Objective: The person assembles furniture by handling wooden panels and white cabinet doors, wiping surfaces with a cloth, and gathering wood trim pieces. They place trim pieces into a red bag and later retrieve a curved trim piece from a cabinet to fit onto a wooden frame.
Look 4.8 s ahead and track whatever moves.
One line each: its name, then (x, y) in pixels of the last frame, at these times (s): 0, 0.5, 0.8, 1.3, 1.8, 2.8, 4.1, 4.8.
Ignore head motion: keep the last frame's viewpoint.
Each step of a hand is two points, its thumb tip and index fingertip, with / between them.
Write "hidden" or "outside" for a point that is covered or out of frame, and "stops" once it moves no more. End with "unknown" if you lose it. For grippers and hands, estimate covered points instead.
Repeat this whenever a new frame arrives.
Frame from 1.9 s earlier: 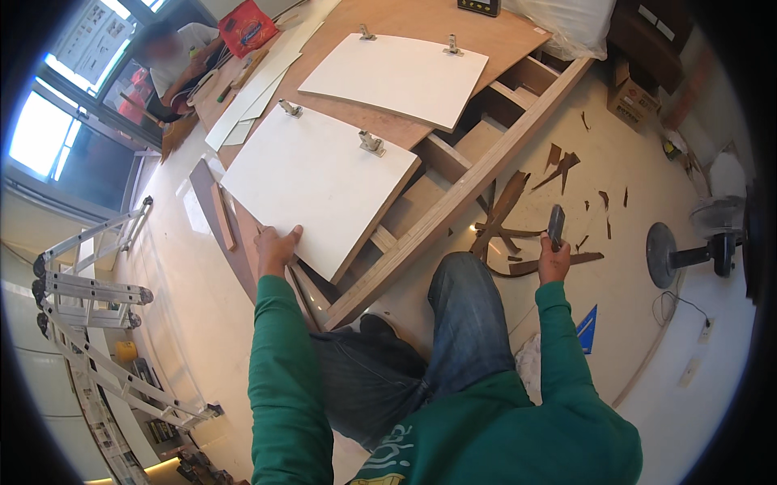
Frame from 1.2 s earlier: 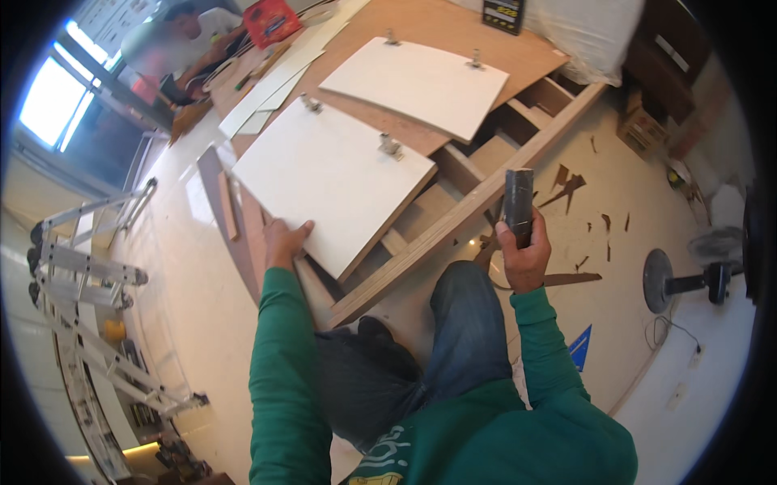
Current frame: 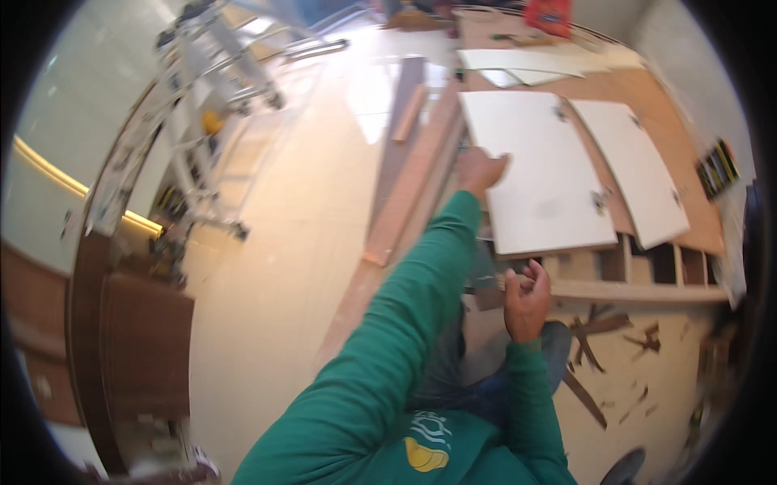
blue triangular speed square: (551, 463) (551, 463) (551, 463) (551, 463) (551, 458) (702, 305) (702, 244) (702, 244)
left hand: (498, 159)/(482, 156) (498, 166)/(486, 167) (490, 142)/(472, 138) (573, 207)/(578, 191) (577, 324)/(598, 293) (597, 304)/(601, 284) (597, 298)/(601, 277) (601, 307)/(603, 285)
right hand: (509, 274)/(530, 264) (539, 246)/(539, 249) (543, 267)/(546, 260) (519, 462)/(502, 478) (527, 454)/(524, 450) (678, 338)/(672, 331) (488, 424)/(518, 433) (560, 406)/(545, 422)

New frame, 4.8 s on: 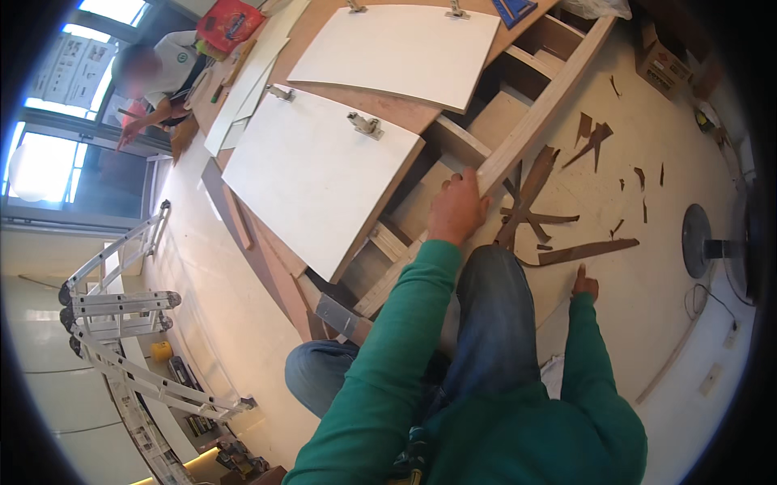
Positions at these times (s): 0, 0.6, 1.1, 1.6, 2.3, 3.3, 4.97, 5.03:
bundle of brown wood trim strips: (524, 206) (524, 206) (528, 190) (525, 191) (525, 192) (518, 188) (542, 250) (528, 265)
right hand: (575, 265)/(580, 285) (590, 234)/(594, 238) (523, 189)/(562, 186) (510, 217)/(543, 187) (504, 207)/(535, 212) (501, 196)/(524, 206) (552, 271)/(565, 255) (543, 283)/(551, 266)

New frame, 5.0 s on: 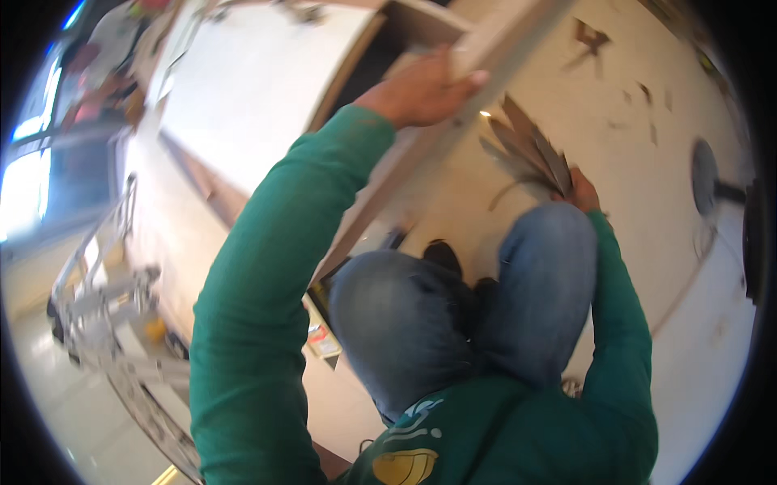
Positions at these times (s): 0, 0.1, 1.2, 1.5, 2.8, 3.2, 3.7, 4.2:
bundle of brown wood trim strips: (540, 160) (525, 178) (611, 64) (581, 37) (586, 25) (629, 91) (636, 117) (618, 129)
left hand: (470, 84)/(435, 58) (459, 83)/(427, 52) (539, 1)/outside (536, 2)/outside outside outside stops
right hand: (552, 187)/(566, 169) (541, 200)/(549, 181) (593, 39)/(612, 71) (560, 31)/(589, 52) (583, 19)/(595, 28) (625, 91)/(632, 96) (629, 121)/(641, 125) (619, 143)/(626, 134)

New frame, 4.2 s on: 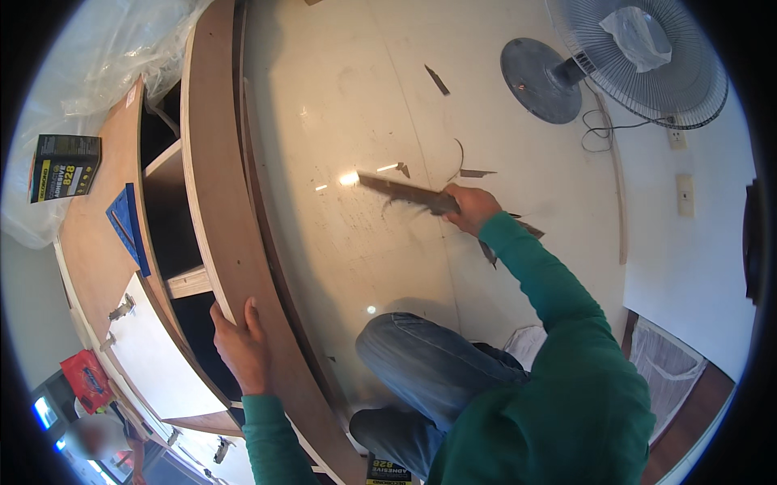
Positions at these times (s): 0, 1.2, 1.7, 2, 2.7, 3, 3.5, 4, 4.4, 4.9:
bundle of brown wood trim strips: (437, 202) (457, 86) (439, 105) (407, 89) (483, 210) (485, 231) (512, 190) (495, 143) (492, 151) (491, 177)
left hand: (250, 302)/(226, 300) (249, 299)/(231, 302) (246, 298)/(224, 298) (247, 297)/(225, 297) (248, 297)/(225, 297) (254, 288)/(229, 285) outside outside outside (405, 481)/(394, 478)
right hand: (449, 218)/(448, 193) (431, 78)/(451, 78) (422, 101)/(440, 98) (412, 101)/(421, 91) (478, 225)/(484, 210) (484, 241)/(491, 227) (499, 188)/(506, 178) (483, 137)/(498, 133) (455, 128)/(466, 114) (482, 208)/(478, 196)

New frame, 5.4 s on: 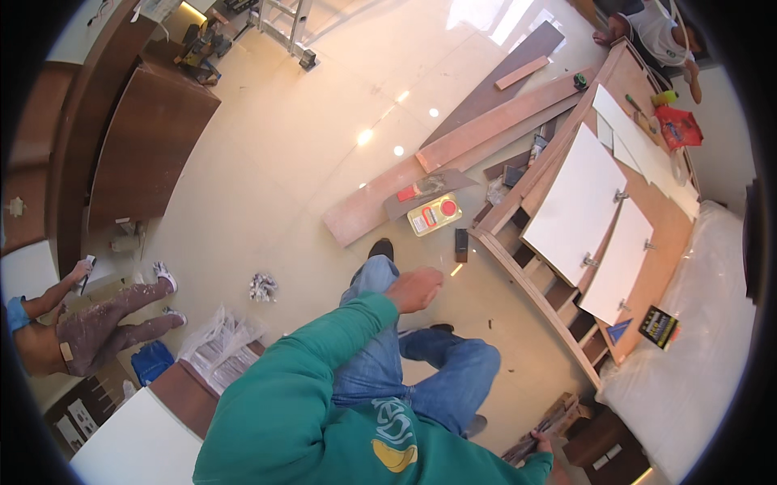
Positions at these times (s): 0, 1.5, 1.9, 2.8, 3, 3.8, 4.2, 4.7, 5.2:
bundle of brown wood trim strips: (543, 430) (618, 228) (553, 189) outside hidden hidden hidden hidden hidden
left hand: (435, 289)/(438, 287) (297, 338)/(294, 340) (187, 181)/(187, 184) outside outside unknown
right hand: (533, 432)/(529, 429) (590, 261)/(581, 257) (544, 184)/(539, 189) outside unknown

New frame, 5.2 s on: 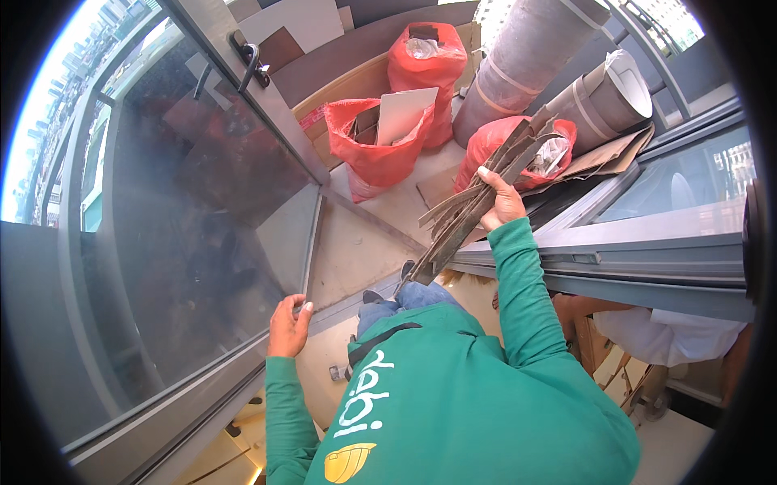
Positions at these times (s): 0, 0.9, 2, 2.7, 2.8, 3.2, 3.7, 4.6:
bundle of brown wood trim strips: (481, 198) (490, 120) (461, 59) (418, 106) (421, 108) (427, 101) (423, 103) (421, 155)
left hand: (309, 307)/(302, 298) (342, 209)/(339, 208) (398, 153)/(407, 176) (403, 169)/(413, 176) (404, 170)/(409, 182) (425, 153)/(408, 135) (419, 169)/(404, 156) (421, 174)/(407, 161)
right hand: (483, 172)/(486, 167) (517, 94)/(515, 98) (469, 49)/(470, 43) (413, 100)/(406, 107) (415, 105)/(408, 109) (412, 110)/(410, 101) (416, 101)/(410, 105) (419, 155)/(417, 143)

